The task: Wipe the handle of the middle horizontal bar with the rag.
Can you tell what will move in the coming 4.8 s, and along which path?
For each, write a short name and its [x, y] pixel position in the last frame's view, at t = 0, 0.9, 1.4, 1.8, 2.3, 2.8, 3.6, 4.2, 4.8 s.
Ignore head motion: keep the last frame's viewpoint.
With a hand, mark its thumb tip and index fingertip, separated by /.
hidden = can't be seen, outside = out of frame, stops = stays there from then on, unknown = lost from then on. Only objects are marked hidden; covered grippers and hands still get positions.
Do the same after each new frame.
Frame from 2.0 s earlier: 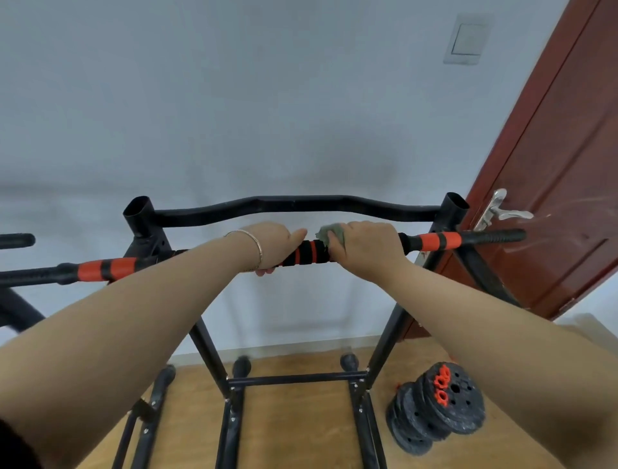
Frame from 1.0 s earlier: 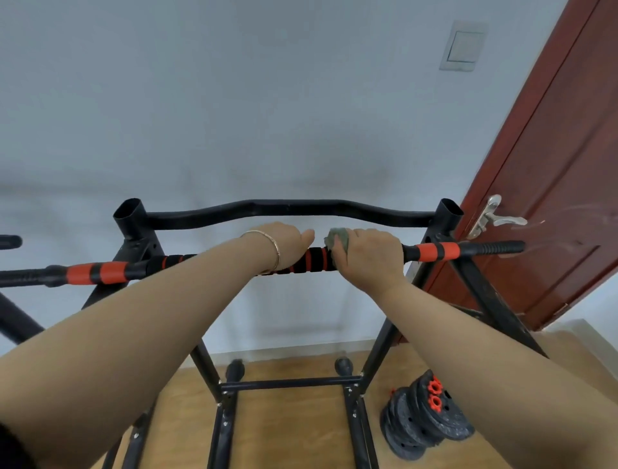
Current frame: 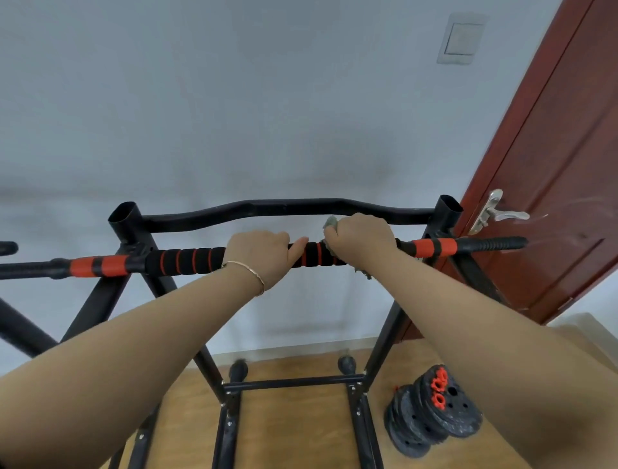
green rag: [344, 244] [355, 248] [375, 239] [364, 247] [346, 251] [337, 235] [358, 262] [347, 256] [382, 238]
left hand: [297, 240]/[276, 250] [320, 229]/[309, 233] [349, 230]/[340, 227] [332, 224]/[321, 235] [310, 243]/[312, 230] [313, 235]/[284, 266] [312, 239]/[288, 253] [320, 244]/[299, 255] [337, 218]/[329, 233]
right hand: [333, 218]/[347, 247] [357, 222]/[354, 222] [379, 221]/[380, 208] [358, 226]/[358, 228] [351, 238]/[363, 246] [350, 240]/[366, 253] [359, 238]/[364, 249] [366, 247]/[369, 254] [366, 198]/[373, 218]

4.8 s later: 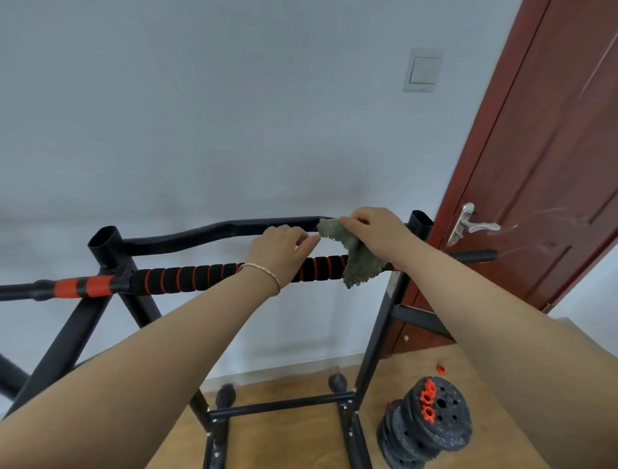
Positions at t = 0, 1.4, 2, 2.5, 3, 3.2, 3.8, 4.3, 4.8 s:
green rag: [357, 253] [368, 256] [351, 278] [340, 269] [340, 265] [361, 287] [357, 281] [393, 266] [392, 273]
black and red bar with foam grip: [261, 273] [273, 274] [271, 274] [267, 276] [269, 272] [268, 275] [267, 274] [275, 270] [286, 269]
left hand: [315, 235]/[308, 250] [319, 224]/[320, 219] [310, 261]/[315, 243] [308, 261]/[311, 248] [309, 257]/[307, 257] [312, 265]/[317, 250] [306, 266]/[316, 247] [299, 267]/[314, 249] [366, 252]/[347, 261]
right hand: [340, 216]/[349, 234] [389, 223]/[388, 224] [348, 256]/[356, 262] [352, 262]/[362, 266] [354, 264]/[363, 269] [351, 250]/[360, 262] [355, 250]/[362, 262] [391, 249]/[401, 258] [389, 271]/[385, 250]

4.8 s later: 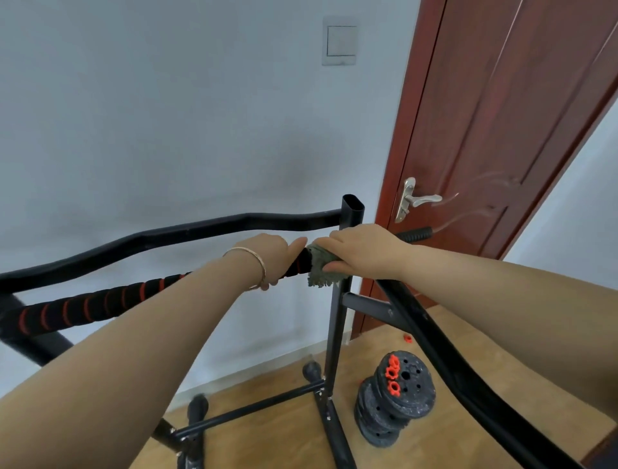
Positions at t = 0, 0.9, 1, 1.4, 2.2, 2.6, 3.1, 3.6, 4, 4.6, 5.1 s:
green rag: [325, 267] [316, 247] [354, 266] [322, 242] [344, 247] [373, 243] [405, 250] [399, 235] [430, 260] [411, 251] [360, 251]
black and red bar with foam grip: [198, 283] [197, 281] [199, 282] [197, 275] [197, 278] [214, 271] [229, 276] [242, 266] [250, 271] [264, 278] [264, 278]
left hand: [296, 248]/[279, 259] [270, 252]/[278, 225] [277, 255]/[283, 234] [294, 222]/[281, 263] [266, 247]/[274, 253] [281, 242]/[287, 246] [338, 218]/[321, 249] [380, 244]/[347, 245] [387, 257]/[355, 244] [391, 244]/[381, 250] [340, 245]/[333, 231]
right hand: [321, 265]/[317, 243] [311, 232]/[341, 236] [309, 235]/[342, 252] [320, 233]/[349, 228] [344, 230]/[363, 234] [384, 248]/[389, 235] [408, 253]/[430, 237] [424, 231]/[429, 223] [420, 267]/[419, 261] [415, 263]/[421, 255] [420, 255]/[410, 237]

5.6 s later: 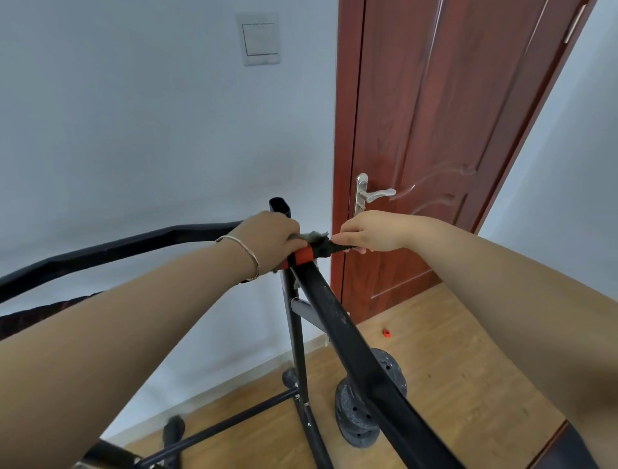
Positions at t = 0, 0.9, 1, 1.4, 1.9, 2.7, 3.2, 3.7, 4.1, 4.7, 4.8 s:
green rag: [309, 238] [316, 253] [311, 253] [310, 264] [318, 256] [352, 258] [313, 273] [343, 263] [336, 260] [350, 259] [334, 250]
black and red bar with foam grip: [154, 290] [158, 287] [157, 286] [163, 292] [176, 279] [161, 304] [151, 304] [158, 303] stops
left hand: [307, 237]/[288, 242] [325, 250]/[301, 241] [330, 248]/[300, 252] [330, 255]/[303, 258] [344, 243]/[315, 246] [365, 262]/[340, 218] [260, 263]/[259, 261] [261, 258]/[258, 266] [308, 251]/[283, 249] [289, 257]/[302, 240] [283, 258]/[307, 239]
right hand: [333, 235]/[359, 250] [347, 219]/[365, 234] [358, 227]/[360, 217] [344, 215]/[376, 244] [370, 197]/[383, 220] [377, 223]/[378, 238] [297, 264]/[293, 245] [330, 258]/[344, 247] [329, 237]/[339, 240] [319, 231]/[333, 233] [331, 236]/[348, 241]

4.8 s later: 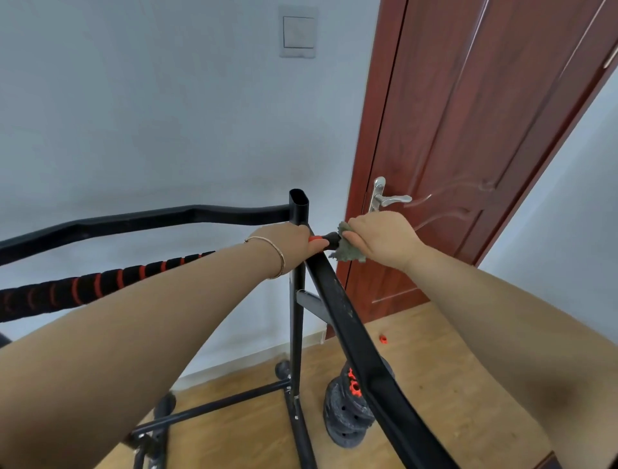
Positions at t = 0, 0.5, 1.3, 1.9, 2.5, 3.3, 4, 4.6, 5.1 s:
green rag: [348, 247] [377, 250] [286, 257] [270, 239] [288, 239] [272, 222] [237, 250] [226, 243] [207, 227]
black and red bar with foam grip: [176, 270] [174, 270] [127, 290] [121, 288] [138, 268] [125, 271] [97, 277] [92, 281] [93, 284]
left hand: [296, 248]/[322, 232] [318, 240]/[298, 243] [252, 264]/[226, 278] [248, 276]/[220, 257] [232, 249]/[216, 257] [178, 279]/[175, 240] [156, 276]/[117, 279] [154, 278]/[115, 274] [152, 280]/[110, 274]
right hand: [346, 232]/[362, 239] [367, 212]/[363, 210] [279, 257]/[270, 245] [272, 234]/[282, 247] [278, 250]/[285, 234] [264, 218]/[278, 220] [186, 251]/[215, 251] [200, 224]/[216, 239] [196, 182]/[206, 205]

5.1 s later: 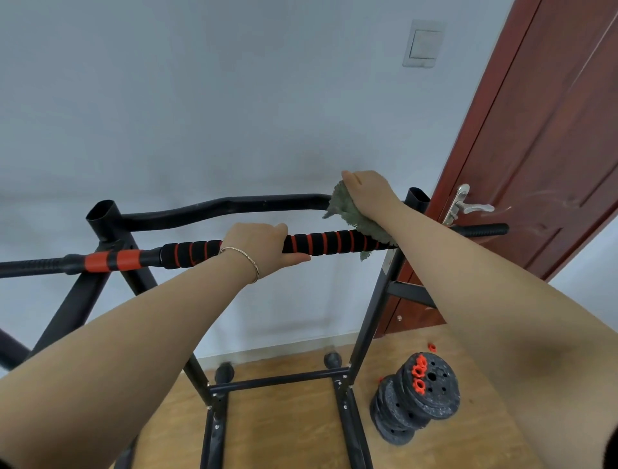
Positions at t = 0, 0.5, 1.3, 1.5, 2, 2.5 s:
green rag: [353, 213] [336, 215] [269, 269] [244, 276] [151, 326] outside
left hand: [306, 252]/[271, 242] [290, 239]/[281, 218] [217, 219]/[221, 227] [193, 218]/[198, 224] [51, 274]/[55, 274] outside
right hand: [348, 173]/[359, 193] [335, 154]/[349, 177] [280, 225]/[274, 237] [286, 297]/[267, 261] [243, 304]/[233, 282] [88, 335]/[65, 332]

